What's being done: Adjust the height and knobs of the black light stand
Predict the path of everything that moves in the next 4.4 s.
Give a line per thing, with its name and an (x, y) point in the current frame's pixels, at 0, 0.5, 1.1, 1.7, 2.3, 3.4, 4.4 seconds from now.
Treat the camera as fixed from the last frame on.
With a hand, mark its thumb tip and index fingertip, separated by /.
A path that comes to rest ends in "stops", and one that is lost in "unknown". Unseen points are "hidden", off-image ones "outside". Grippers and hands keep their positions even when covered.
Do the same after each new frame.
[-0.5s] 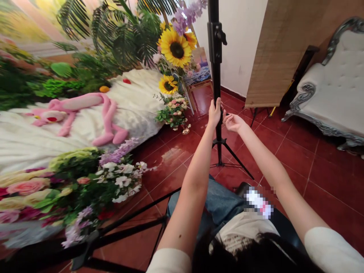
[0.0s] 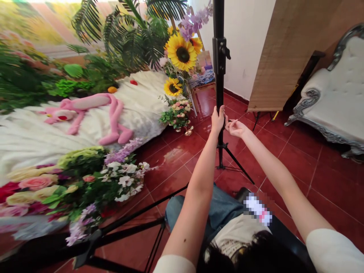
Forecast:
black light stand with ZHEYU light: (220, 112) (220, 109) (220, 104) (220, 108) stops
left hand: (222, 105)/(223, 110) (223, 106)/(223, 112) (223, 106)/(223, 112) (228, 114)/(222, 114) stops
right hand: (228, 122)/(226, 117) (226, 125)/(226, 123) (233, 93)/(236, 85) unknown

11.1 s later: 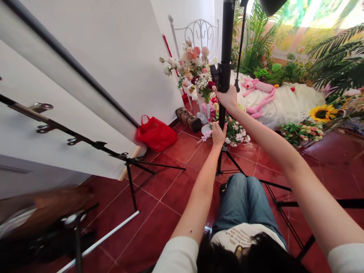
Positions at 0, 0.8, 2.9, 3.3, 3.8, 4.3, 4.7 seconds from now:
right hand: (213, 85)/(215, 89) (228, 127)/(224, 124) (220, 120)/(223, 117) (223, 122)/(223, 120) (227, 118)/(224, 124) unknown

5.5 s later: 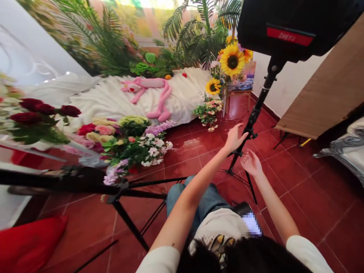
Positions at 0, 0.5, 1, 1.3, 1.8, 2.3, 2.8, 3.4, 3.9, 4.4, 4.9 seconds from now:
left hand: (246, 133)/(242, 125) (253, 127)/(251, 123) (253, 128)/(251, 122) (254, 127)/(252, 122) (254, 127)/(251, 122) (253, 128)/(251, 123) (251, 129)/(251, 122) (251, 129)/(248, 119) (252, 127)/(251, 124) stops
right hand: (247, 150)/(247, 151) (256, 133)/(258, 135) (257, 138)/(258, 137) (254, 139)/(257, 132) (249, 145)/(254, 133) (245, 151)/(246, 140) (243, 126)/(247, 121) (243, 112)/(245, 118) (248, 87)/(255, 97) (255, 91)/(258, 92) (253, 139)/(255, 136)

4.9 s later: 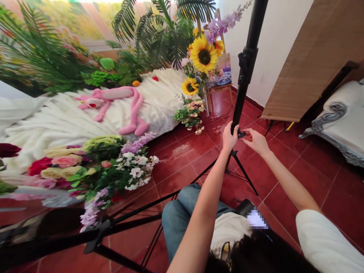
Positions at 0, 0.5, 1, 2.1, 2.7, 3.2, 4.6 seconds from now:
black light stand with ZHEYU light: (237, 115) (236, 117) (236, 116) (236, 118) (222, 160) stops
left hand: (238, 125)/(235, 122) (238, 125)/(235, 122) (238, 125)/(236, 123) (228, 137)/(228, 135) (46, 237)/(64, 226) outside outside
right hand: (241, 138)/(243, 134) (242, 131)/(245, 138) (239, 132)/(241, 136) (244, 128)/(242, 142) (214, 144)/(212, 154) (27, 228)/(63, 231) unknown

